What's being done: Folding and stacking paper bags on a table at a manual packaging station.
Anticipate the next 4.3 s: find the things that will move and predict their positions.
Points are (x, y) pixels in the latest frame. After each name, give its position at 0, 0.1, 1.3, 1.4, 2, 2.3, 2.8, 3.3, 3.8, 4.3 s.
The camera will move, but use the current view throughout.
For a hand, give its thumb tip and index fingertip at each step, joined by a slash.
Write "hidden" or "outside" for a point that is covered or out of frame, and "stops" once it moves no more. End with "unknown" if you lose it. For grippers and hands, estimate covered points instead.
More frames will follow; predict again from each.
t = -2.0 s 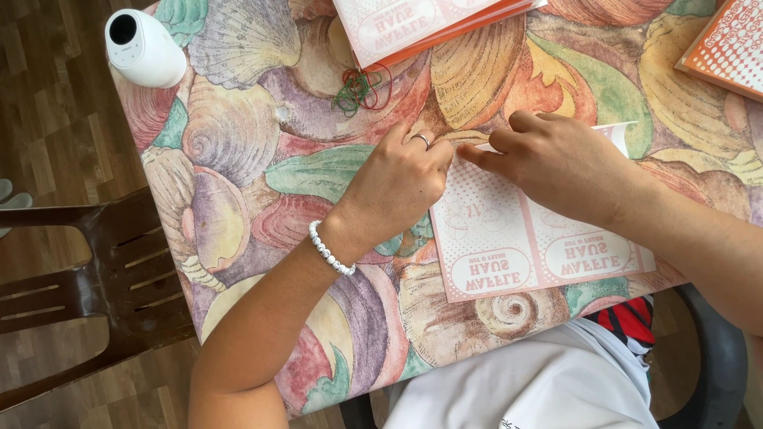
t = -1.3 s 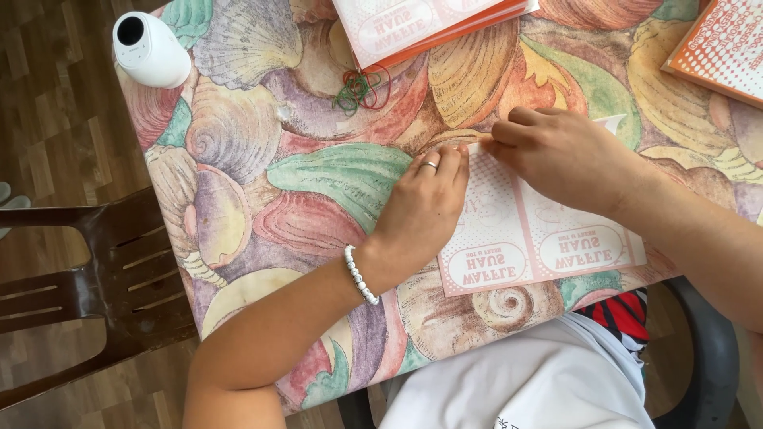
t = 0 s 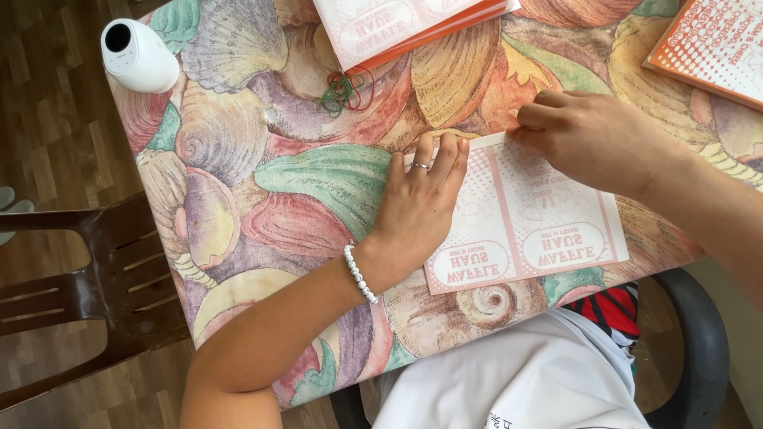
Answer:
left hand: (440, 179)/(463, 141) (443, 182)/(464, 141) (466, 167)/(504, 133) (466, 167)/(503, 133) (489, 180)/(495, 155) (500, 158)/(527, 122) (499, 155)/(528, 126) (499, 157)/(522, 126) (430, 169)/(448, 145) (523, 179)/(509, 110)
right hand: (540, 134)/(531, 144) (547, 131)/(539, 139) (582, 132)/(530, 129) (581, 132)/(542, 126) (576, 127)/(579, 135) (573, 129)/(577, 136) (588, 136)/(562, 130) (549, 145)/(535, 124) (500, 153)/(499, 153) (576, 114)/(562, 120)

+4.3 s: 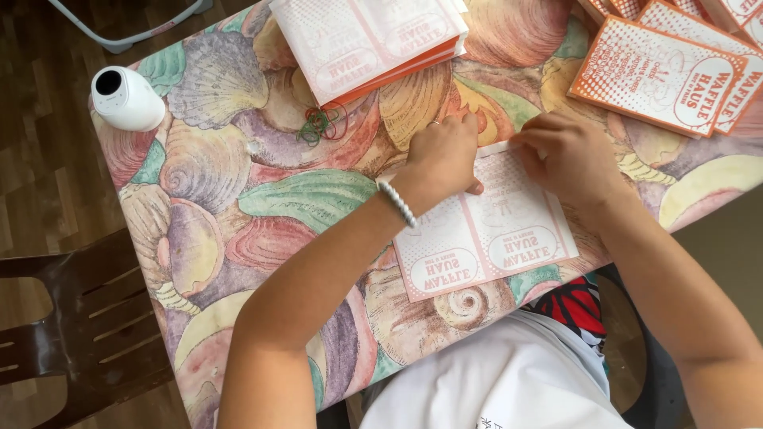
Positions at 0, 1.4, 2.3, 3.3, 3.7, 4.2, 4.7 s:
white and orange printed paper bag sheet: (475, 216) (496, 113) (459, 205) stops
left hand: (483, 196)/(466, 138) (437, 133)/(427, 151) (396, 199)/(383, 162) (397, 197)/(377, 154) stops
right hand: (520, 139)/(509, 145) (406, 74)/(416, 72) (387, 143)/(386, 138) (387, 148)/(386, 142) (397, 154)/(398, 155) (400, 157)/(412, 161) (400, 157)/(408, 162)

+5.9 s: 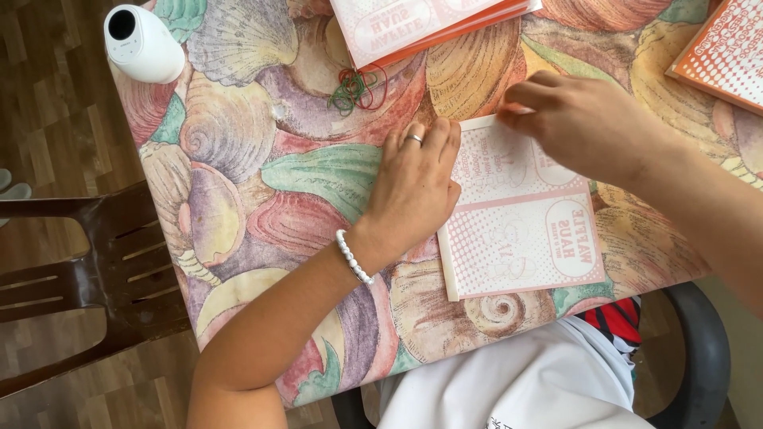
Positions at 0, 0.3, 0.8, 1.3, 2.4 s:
left hand: (452, 178)/(454, 125) (450, 179)/(463, 121) (449, 177)/(477, 115) (455, 157)/(487, 118) (479, 140)/(456, 125)
right hand: (531, 126)/(506, 119) (565, 112)/(540, 114) (569, 123)/(530, 114) (570, 118)/(516, 114) (573, 77)/(560, 42)

